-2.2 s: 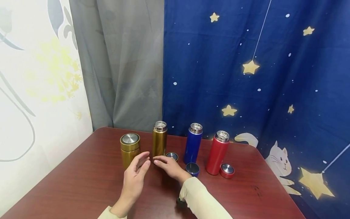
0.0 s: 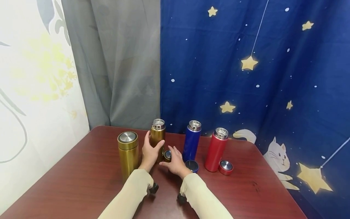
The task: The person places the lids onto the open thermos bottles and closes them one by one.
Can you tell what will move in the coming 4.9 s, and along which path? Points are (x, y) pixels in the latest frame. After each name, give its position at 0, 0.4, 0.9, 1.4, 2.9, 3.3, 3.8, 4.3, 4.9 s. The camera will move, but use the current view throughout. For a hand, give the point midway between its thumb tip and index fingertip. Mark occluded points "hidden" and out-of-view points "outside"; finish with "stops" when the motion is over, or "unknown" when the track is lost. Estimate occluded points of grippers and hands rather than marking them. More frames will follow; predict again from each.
gold thermos bottle: (157, 141) (157, 141) (156, 143) (156, 144) (157, 146) stops
gold thermos lid with silver top: (168, 156) (168, 155) (168, 156) (169, 156) (176, 137) (177, 129) (171, 127) (167, 125) (164, 124)
left hand: (153, 135) (154, 136) (153, 138) (153, 139) (154, 142) stops
right hand: (161, 155) (163, 155) (165, 156) (165, 154) (173, 136) (173, 130) (165, 126) (159, 125) (156, 124)

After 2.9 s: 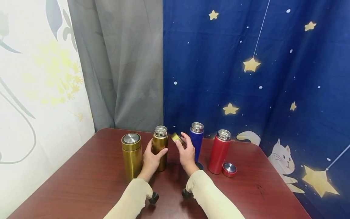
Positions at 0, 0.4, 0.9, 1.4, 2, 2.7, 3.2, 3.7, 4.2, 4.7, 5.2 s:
gold thermos lid with silver top: (177, 138) (178, 131) (171, 129) (167, 128) (165, 126) (162, 129) stops
right hand: (175, 137) (176, 132) (168, 127) (162, 127) (159, 126) (157, 131) stops

